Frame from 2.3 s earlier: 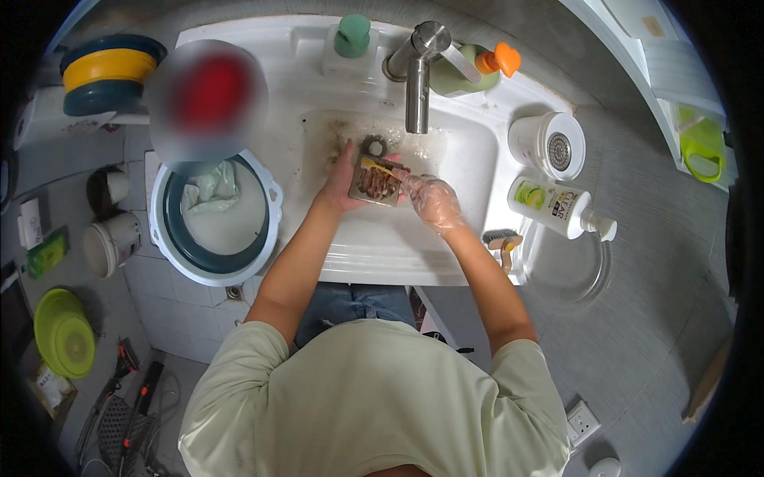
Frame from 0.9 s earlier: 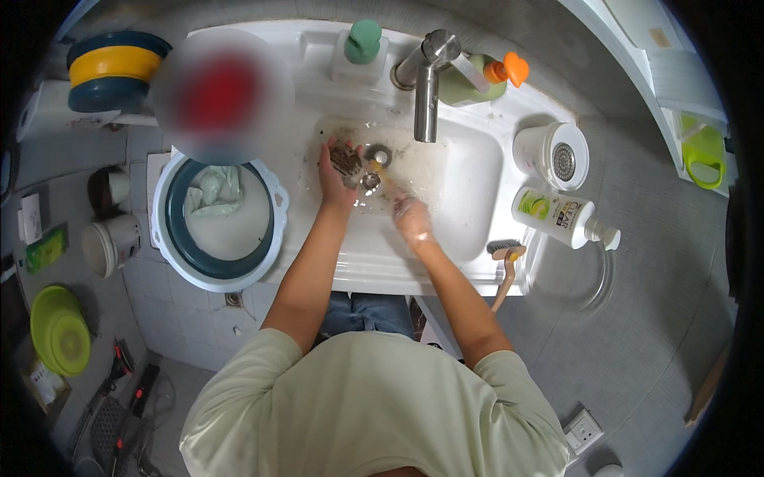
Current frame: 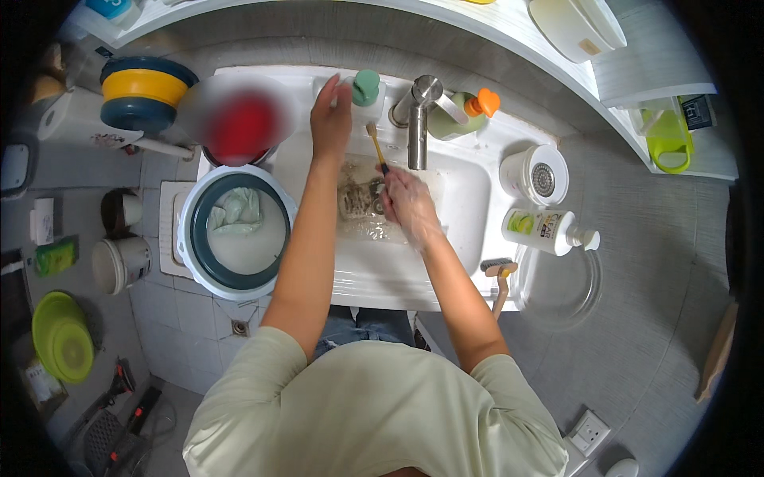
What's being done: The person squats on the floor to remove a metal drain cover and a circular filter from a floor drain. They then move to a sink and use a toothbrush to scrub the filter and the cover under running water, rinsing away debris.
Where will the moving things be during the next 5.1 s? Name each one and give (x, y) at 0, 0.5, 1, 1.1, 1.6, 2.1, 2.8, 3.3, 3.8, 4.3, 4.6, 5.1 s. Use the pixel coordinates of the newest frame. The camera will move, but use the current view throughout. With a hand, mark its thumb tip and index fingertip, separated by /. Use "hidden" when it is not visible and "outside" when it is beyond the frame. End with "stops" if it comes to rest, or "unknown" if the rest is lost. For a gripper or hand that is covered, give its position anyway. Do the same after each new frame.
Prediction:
square metal drain cover: (357, 199) (357, 199) (357, 199) (357, 199) (357, 199) (350, 201) (354, 208) (389, 205) (399, 202) (404, 215) (403, 217) (395, 215)
yellow toothbrush: (381, 156) (380, 131) (379, 133) (378, 132) (380, 134) (417, 225) (429, 244) (405, 220) (405, 222) (391, 230) (388, 228) (380, 220)
left hand: (347, 90)/(345, 84) (376, 74)/(375, 72) (375, 75)/(375, 76) (374, 76)/(374, 76) (374, 77)/(374, 76) (354, 188)/(338, 181) (362, 210)/(356, 200) (346, 174)/(384, 160) (366, 180)/(393, 163) (373, 192)/(402, 176) (370, 197)/(399, 181) (366, 192)/(393, 180)
right hand: (390, 177)/(378, 172) (385, 144)/(374, 142) (386, 146)/(372, 143) (386, 147)/(373, 144) (389, 151)/(376, 145) (429, 239)/(416, 237) (437, 258)/(427, 253) (422, 244)/(415, 217) (417, 245)/(406, 219) (409, 236)/(398, 215) (409, 237)/(401, 215) (398, 238)/(387, 218)

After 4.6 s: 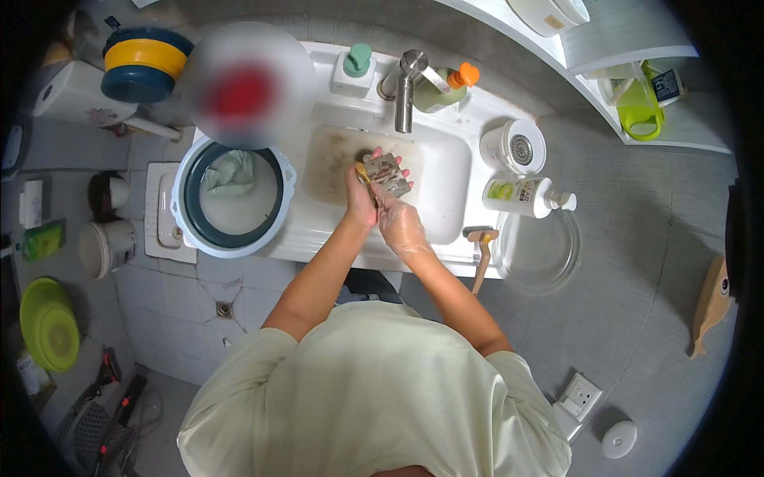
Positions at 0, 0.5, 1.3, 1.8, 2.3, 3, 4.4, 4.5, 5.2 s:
square metal drain cover: (387, 176) (380, 174) (357, 167) (353, 161) (354, 158) (355, 157) (356, 176) (360, 176) (336, 155)
yellow toothbrush: (372, 191) (365, 182) (365, 198) (359, 188) (357, 182) (363, 167) (374, 167) (355, 171) (360, 191)
left hand: (355, 162)/(383, 148) (351, 157)/(377, 146) (334, 150)/(357, 136) (325, 148)/(350, 131) (322, 147)/(352, 132) (328, 147)/(361, 135) (331, 149)/(372, 147) (334, 149)/(375, 148) (310, 138)/(349, 127)
right hand: (393, 199)/(384, 178) (382, 199)/(372, 180) (379, 210)/(366, 190) (384, 200)/(370, 176) (381, 192)/(366, 169) (383, 180)/(371, 159) (383, 184)/(366, 163) (378, 185)/(359, 164) (379, 211)/(361, 188)

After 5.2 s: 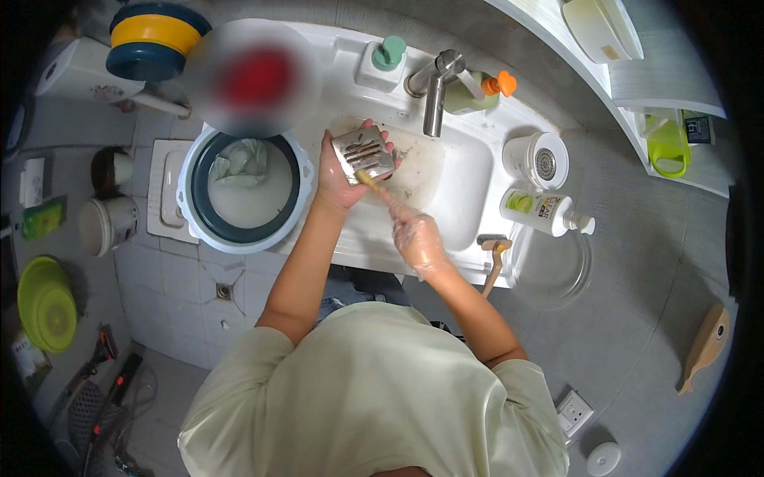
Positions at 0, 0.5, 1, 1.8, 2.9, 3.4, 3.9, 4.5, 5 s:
square metal drain cover: (363, 155) (369, 157) (374, 161) (371, 158) (379, 156) (373, 147) (366, 145) (359, 152) (380, 168)
yellow toothbrush: (382, 192) (395, 181) (394, 170) (383, 176) (398, 159) (407, 157) (393, 175) (416, 179) (422, 184)
left hand: (333, 131)/(376, 123) (336, 136)/(374, 121) (341, 142)/(377, 127) (336, 143)/(371, 123) (347, 131)/(388, 120) (342, 127)/(380, 113) (335, 125)/(370, 110) (336, 121)/(368, 131) (372, 144)/(395, 145)
right hand: (400, 214)/(383, 189) (397, 191)/(394, 187) (388, 183)/(388, 186) (390, 179)/(386, 197) (401, 168)/(402, 171) (412, 163)/(413, 173) (398, 184)/(397, 192) (417, 191)/(413, 200) (429, 197)/(419, 179)

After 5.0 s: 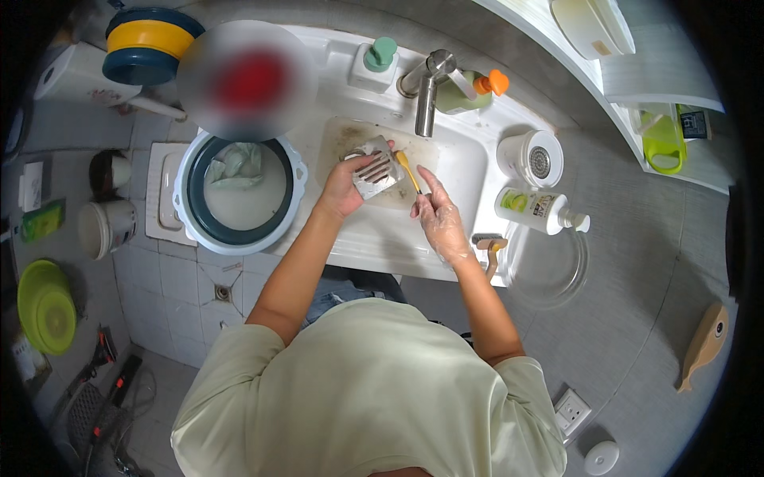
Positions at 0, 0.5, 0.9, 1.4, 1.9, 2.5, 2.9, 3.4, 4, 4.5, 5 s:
square metal drain cover: (374, 168) (378, 170) (378, 154) (371, 152) (377, 155) (387, 158) (378, 156) (389, 160) (379, 159) (389, 156) (386, 155)
yellow toothbrush: (415, 184) (404, 171) (377, 183) (373, 193) (398, 174) (401, 177) (404, 185) (417, 166) (426, 189) (418, 170) (406, 178)
left hand: (366, 145)/(388, 145) (347, 143)/(382, 134) (341, 133)/(372, 120) (335, 134)/(366, 117) (338, 124)/(380, 115) (358, 127)/(393, 118) (345, 134)/(379, 119) (363, 131)/(402, 124) (367, 133)/(390, 125) (388, 172)/(408, 130) (388, 167)/(402, 128)
right hand: (423, 196)/(412, 179) (397, 182)/(389, 162) (392, 201)/(382, 174) (400, 209)/(386, 181) (409, 195)/(399, 166) (407, 193)/(398, 169) (413, 205)/(405, 175) (424, 185)/(417, 157) (430, 207)/(423, 183) (432, 192)/(419, 163) (424, 205)/(403, 180)

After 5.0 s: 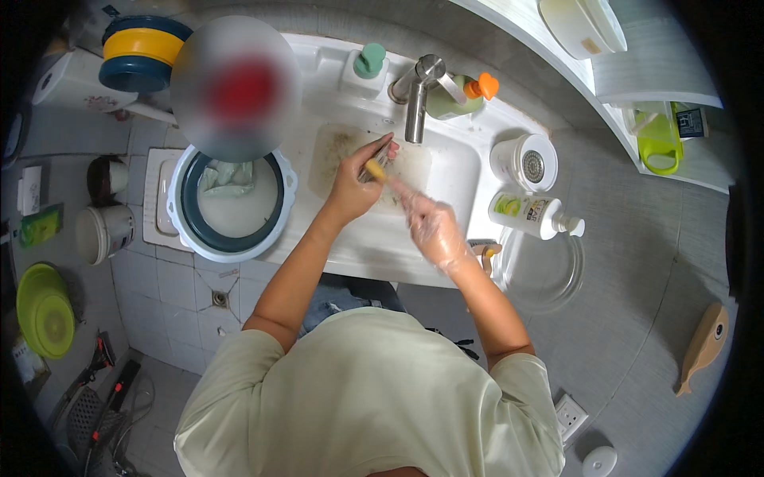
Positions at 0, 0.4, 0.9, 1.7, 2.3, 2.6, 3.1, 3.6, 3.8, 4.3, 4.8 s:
square metal drain cover: (375, 162) (371, 160) (372, 170) (366, 161) (370, 161) (367, 164) (355, 171) (370, 162) (374, 167) (373, 171) (364, 169)
yellow toothbrush: (395, 185) (389, 183) (404, 162) (390, 187) (372, 189) (384, 182) (387, 199) (392, 179) (401, 170) (424, 163) (427, 211)
left hand: (377, 174)/(390, 135) (380, 171)/(386, 141) (371, 162)/(377, 144) (355, 146)/(370, 129) (355, 146)/(373, 139) (349, 151)/(372, 144) (342, 127)/(360, 150) (365, 130)/(379, 152) (371, 130)/(387, 152) (370, 134)/(398, 152) (379, 184)/(369, 154)
right hand: (414, 212)/(392, 187) (406, 199)/(391, 170) (417, 187)/(406, 160) (408, 207)/(396, 178) (393, 202)/(380, 177) (392, 205)/(380, 177) (410, 216)/(392, 199) (410, 197)/(391, 177) (419, 199)/(396, 178) (434, 187)/(423, 161) (434, 224)/(428, 207)

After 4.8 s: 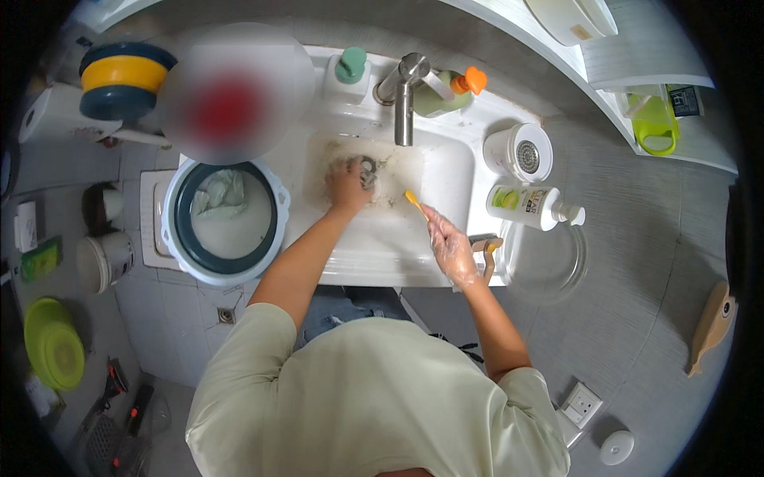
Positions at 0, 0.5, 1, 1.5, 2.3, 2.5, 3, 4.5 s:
square metal drain cover: (357, 175) (391, 178) (390, 179) (437, 183) (461, 205) (457, 203) (451, 198) (532, 148)
yellow toothbrush: (424, 213) (445, 248) (444, 240) (484, 220) (512, 206) (507, 204) (508, 187) (505, 264)
left hand: (373, 189)/(360, 160) (403, 197)/(410, 174) (400, 198)/(396, 160) (455, 214)/(429, 159) (461, 196)/(462, 178) (456, 179)/(460, 176) (443, 187)/(457, 164) (513, 140)/(533, 148)
right hand: (432, 226)/(424, 209) (448, 260)/(443, 249) (446, 252)/(441, 236) (471, 236)/(472, 224) (491, 209)/(490, 221) (487, 207)/(487, 220) (499, 199)/(488, 204) (501, 273)/(491, 278)

